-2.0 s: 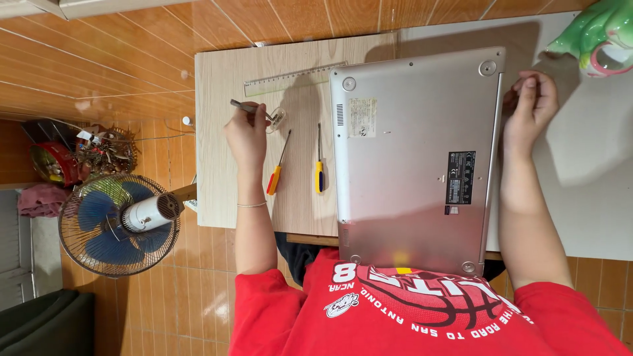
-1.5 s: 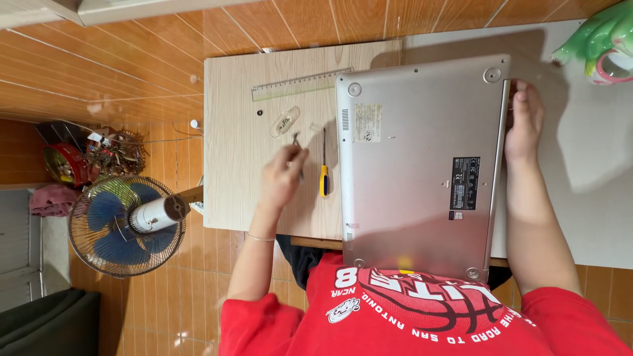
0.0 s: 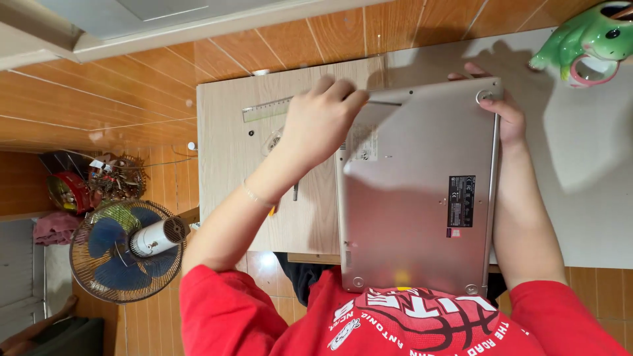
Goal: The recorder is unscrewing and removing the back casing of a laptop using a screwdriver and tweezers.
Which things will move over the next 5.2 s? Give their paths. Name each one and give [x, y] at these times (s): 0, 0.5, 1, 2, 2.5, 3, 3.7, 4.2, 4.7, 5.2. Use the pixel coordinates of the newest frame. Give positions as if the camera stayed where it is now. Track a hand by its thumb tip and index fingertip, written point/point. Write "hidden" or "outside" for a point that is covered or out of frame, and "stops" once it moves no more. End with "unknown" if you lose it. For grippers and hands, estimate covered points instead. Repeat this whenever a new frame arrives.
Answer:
red and yellow screwdriver: [272, 210] [272, 210] [272, 210] [367, 120] hidden hidden hidden hidden hidden hidden
yellow and black screwdriver: [368, 101] [413, 84] [312, 158] [338, 156] stops
left hand: [351, 108]/[356, 98] [386, 94]/[384, 92] [314, 163]/[305, 158] [352, 133]/[346, 118] [388, 92]/[387, 92] [422, 115]/[414, 110] [402, 92]/[398, 89] [429, 86]/[427, 88] [425, 77]/[429, 72] [418, 73]/[416, 77]
right hand: [482, 104]/[468, 72] [480, 109]/[467, 84] [478, 105]/[467, 84] [482, 108]/[467, 82] [484, 108]/[468, 83] [483, 106]/[466, 82] [483, 108]/[467, 83] [482, 106]/[466, 84] stops

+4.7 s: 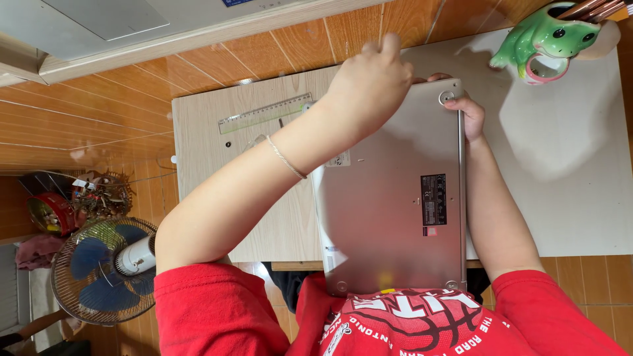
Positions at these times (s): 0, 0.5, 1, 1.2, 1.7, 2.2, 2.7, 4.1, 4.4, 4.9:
red and yellow screwdriver: hidden hidden hidden hidden hidden hidden hidden [366, 100] [353, 109] [258, 167]
left hand: [390, 81]/[393, 76] [384, 77]/[383, 80] [386, 89]/[383, 90] [379, 77]/[376, 80] [378, 84]/[380, 80] [382, 84]/[380, 87] [386, 88]/[375, 89] [368, 87]/[355, 93] [336, 85]/[323, 105] [261, 166]/[259, 160]

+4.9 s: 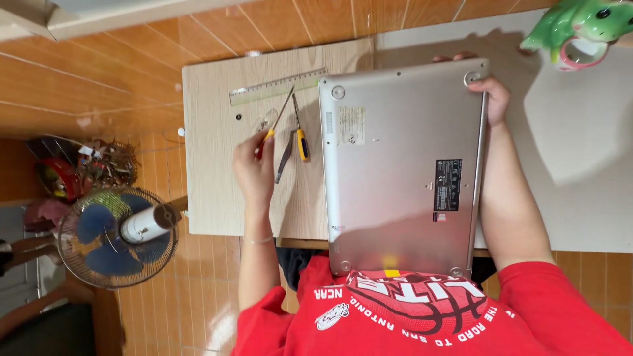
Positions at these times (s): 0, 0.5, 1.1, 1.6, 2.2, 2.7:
metal tweezers: [285, 156] [285, 156] [274, 131] [352, 112] [395, 38] [396, 23]
red and yellow screwdriver: [273, 127] [258, 160] [267, 170] [267, 170] hidden hidden
left hand: [271, 137]/[269, 131] [274, 158]/[265, 154] [281, 138]/[270, 125] [335, 122]/[349, 113] [383, 60]/[381, 61] [386, 47]/[382, 50]

